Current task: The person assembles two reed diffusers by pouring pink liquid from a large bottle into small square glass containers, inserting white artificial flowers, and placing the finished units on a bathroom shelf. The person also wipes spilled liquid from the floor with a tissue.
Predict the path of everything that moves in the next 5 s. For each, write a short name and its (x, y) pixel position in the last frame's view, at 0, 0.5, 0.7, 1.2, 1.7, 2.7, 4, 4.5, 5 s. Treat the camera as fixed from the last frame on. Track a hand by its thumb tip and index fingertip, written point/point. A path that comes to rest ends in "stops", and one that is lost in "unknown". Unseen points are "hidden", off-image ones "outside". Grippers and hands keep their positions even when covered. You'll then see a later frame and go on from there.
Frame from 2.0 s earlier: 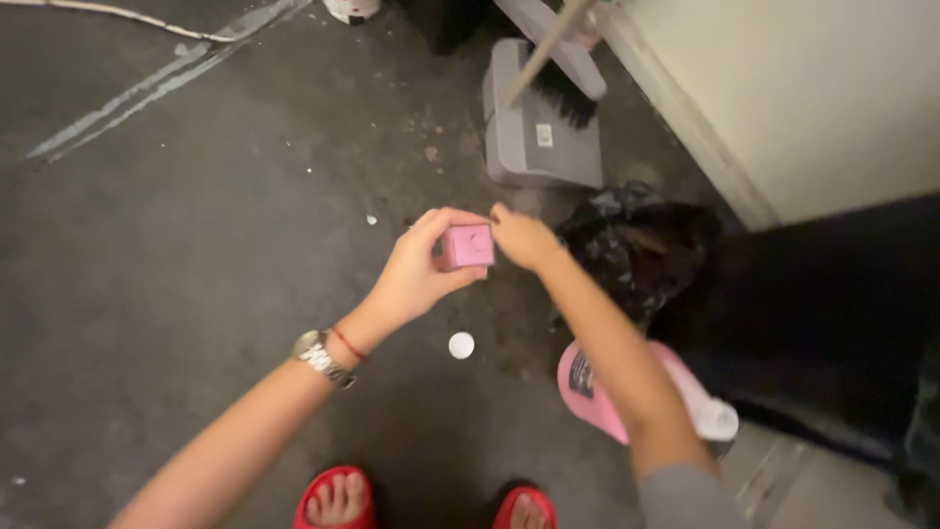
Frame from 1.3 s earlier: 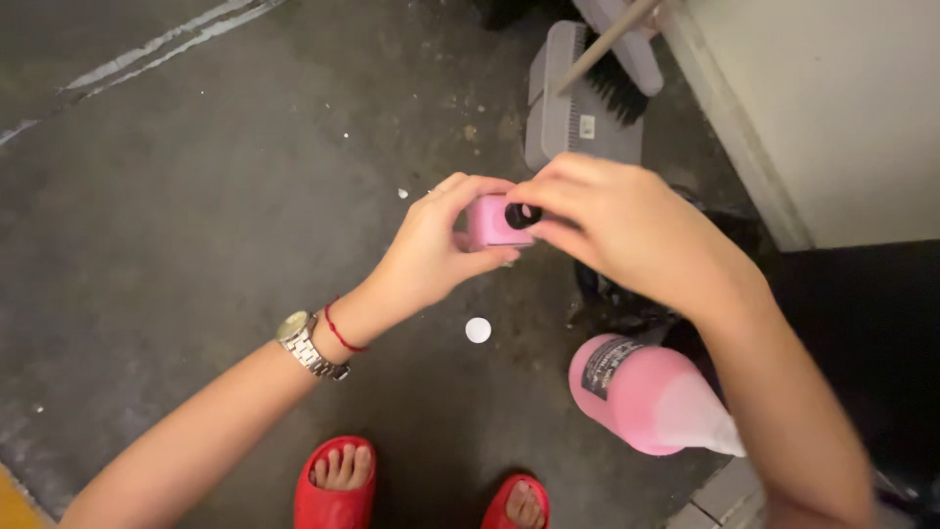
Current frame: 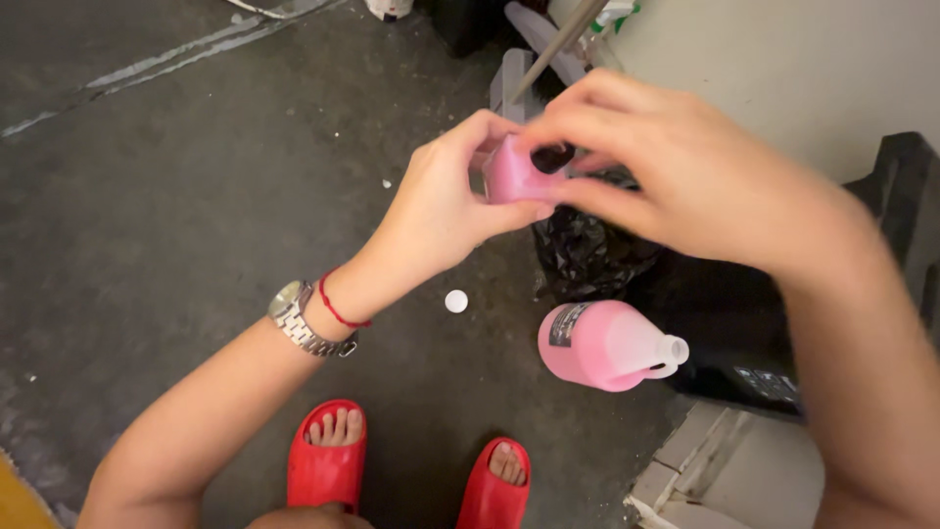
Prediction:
small square glass bottle: (519, 170) (514, 171) (511, 171) (489, 153) (470, 156) (235, 275) (214, 291) (290, 272) (355, 280)
black ring cap: (551, 156) (543, 156) (539, 148) (514, 130) (499, 121) (235, 273) hidden (299, 260) (367, 269)
pair of white flowers on black reeds: hidden hidden hidden hidden hidden hidden hidden outside (477, 56)
left hand: (545, 212)/(523, 141) (535, 213)/(514, 139) (533, 210)/(510, 137) (515, 191)/(486, 122) (515, 175)/(468, 133) (244, 311)/(204, 276) (238, 340)/(186, 305) (332, 324)/(272, 264) (392, 331)/(341, 268)
right hand: (558, 189)/(539, 145) (557, 193)/(527, 142) (541, 172)/(540, 141) (527, 163)/(516, 122) (469, 127)/(504, 109) outside unknown

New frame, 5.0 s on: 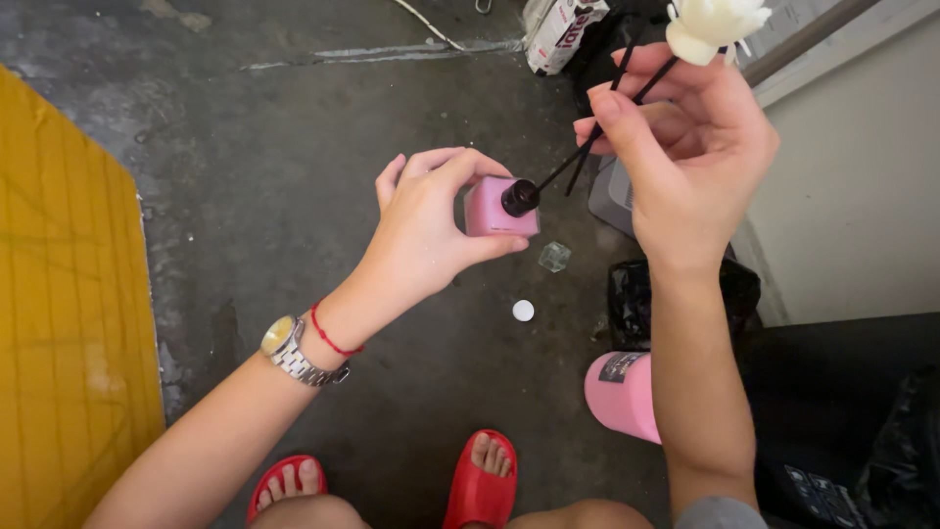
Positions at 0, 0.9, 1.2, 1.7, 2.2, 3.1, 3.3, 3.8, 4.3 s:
small square glass bottle: (501, 209) (488, 194) (515, 187) (518, 172) (472, 204) stops
small square glass bottle: (554, 257) (554, 257) (554, 257) (554, 257) (554, 257) (554, 257) (557, 257) (686, 281) (741, 307)
black ring cap: (520, 197) (506, 182) (530, 176) (524, 167) (472, 203) stops
pair of white flowers on black reeds: (683, 44) (551, 89) (567, 94) (547, 116) (477, 174) (487, 174) stops
large plastic jug of pink liquid: (624, 394) (624, 394) (624, 394) (624, 394) (624, 394) (624, 394) (624, 394) (624, 394) (651, 388)
left hand: (521, 251)/(504, 188) (510, 238)/(487, 169) (531, 228)/(513, 164) (524, 203)/(513, 159) (477, 222)/(465, 197) (515, 281)/(534, 250) (534, 282)/(553, 243) (659, 301)/(678, 259) (721, 329)/(729, 294)
right hand: (609, 94)/(635, 71) (555, 167)/(578, 93) (627, 140)/(629, 63) (661, 164)/(670, 137) (544, 233)/(543, 227) (544, 283)/(563, 250) (545, 271)/(563, 248) (686, 329)/(748, 303) (691, 410)/(684, 414)

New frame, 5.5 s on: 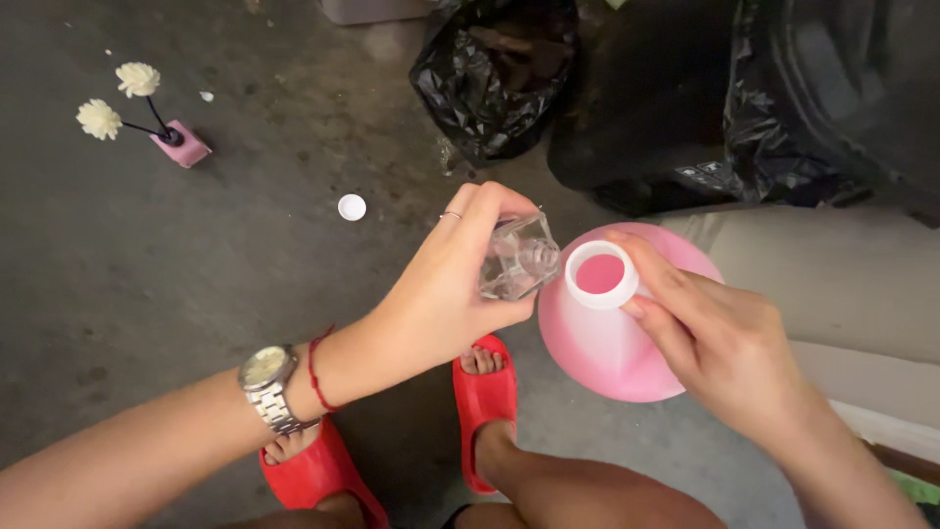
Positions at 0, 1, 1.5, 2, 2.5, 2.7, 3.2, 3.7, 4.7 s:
large plastic jug of pink liquid: (624, 316) (636, 330) (635, 333) (635, 337) (641, 338) (646, 337) (647, 331) stops
left hand: (537, 299)/(532, 216) (518, 305)/(523, 224) (516, 303)/(521, 224) (517, 305)/(519, 227) (525, 304)/(526, 225) (525, 302)/(526, 227) (524, 297)/(527, 224) stops
right hand: (628, 306)/(623, 242) (626, 322)/(605, 241) (619, 324)/(601, 240) (619, 327)/(603, 242) (631, 325)/(611, 244) (627, 326)/(612, 241) (627, 321)/(613, 235) (627, 321)/(612, 232) (637, 320)/(618, 231)

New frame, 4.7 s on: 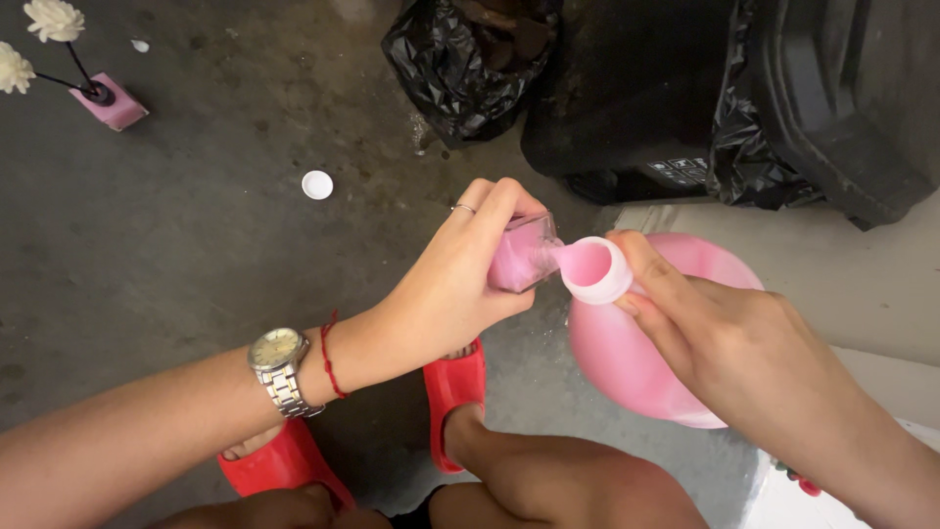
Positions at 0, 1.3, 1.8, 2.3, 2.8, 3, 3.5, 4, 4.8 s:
small square glass bottle: (523, 253) (499, 160) (369, 107) (133, 83) outside outside outside outside (281, 109)
large plastic jug of pink liquid: (660, 332) (535, 232) (473, 145) (447, 157) stops
left hand: (528, 289)/(535, 218) (506, 200)/(509, 121) (394, 139)/(377, 74) (204, 114)/(102, 63) (67, 227)/outside outside outside outside (332, 160)/(272, 82)
right hand: (631, 317)/(617, 230) (584, 183)/(601, 160) (518, 137)/(535, 113) (297, 131)/(276, 96) unknown

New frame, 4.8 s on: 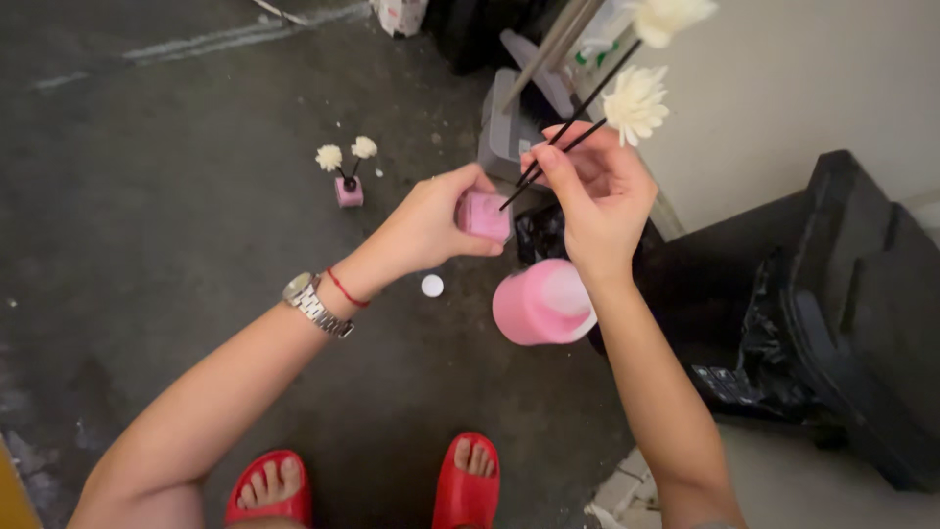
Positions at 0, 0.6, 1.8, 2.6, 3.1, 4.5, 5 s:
small square glass bottle: (485, 216) (505, 210) (421, 197) (413, 230) (363, 236) stops
pair of white flowers on black reeds: (639, 76) (608, 143) (445, 169) (420, 216) (369, 226) (370, 215) (370, 215)
large plastic jug of pink liquid: (543, 303) (543, 303) (543, 303) (543, 303) (543, 303) (564, 313) (559, 305)
white screw cap: (432, 285) (432, 285) hidden (611, 290) (610, 289) (602, 289) (605, 283)
left hand: (497, 252)/(487, 202) (514, 243)/(501, 193) (437, 229)/(415, 180) (420, 248)/(411, 219) (372, 250)/(364, 229) (579, 317)/(594, 263) (587, 318)/(597, 257)
right hand: (546, 153)/(556, 138) (538, 183)/(543, 174) (424, 299)/(433, 279) (604, 305)/(612, 273) (606, 307)/(611, 278) (605, 285)/(619, 299) (583, 280)/(614, 293)

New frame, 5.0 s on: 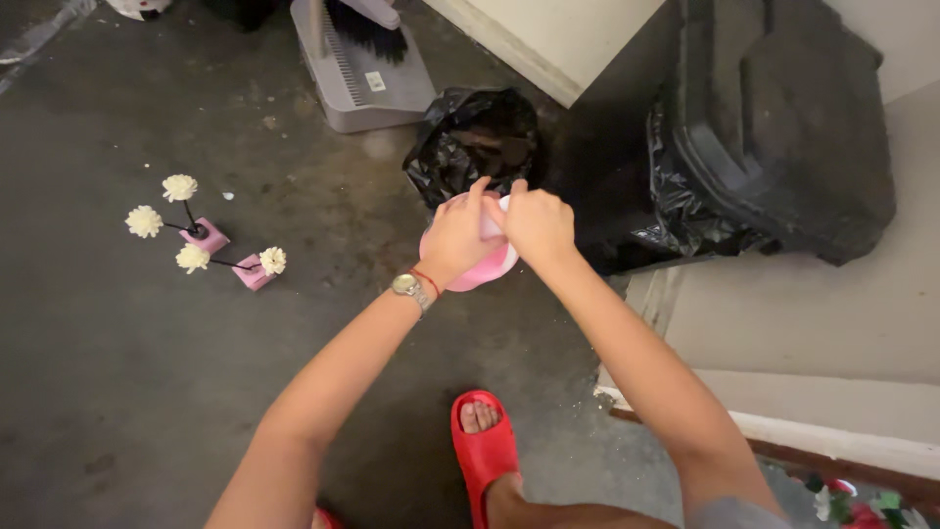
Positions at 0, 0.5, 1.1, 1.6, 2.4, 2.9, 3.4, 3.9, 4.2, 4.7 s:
large plastic jug of pink liquid: (474, 247) (456, 254) outside (498, 46) hidden hidden hidden outside outside hidden
white screw cap: (505, 204) (459, 180) outside outside hidden hidden hidden outside outside hidden
white tissue: hidden hidden hidden hidden hidden hidden hidden hidden (154, 115) (520, 255)
left hand: (508, 243)/(490, 176) (394, 270)/(388, 222) (400, 1)/outside (370, 55)/(352, 19) unknown
right hand: (487, 207)/(524, 204) (452, 219)/(455, 215) outside (507, 11)/(519, 1) unknown

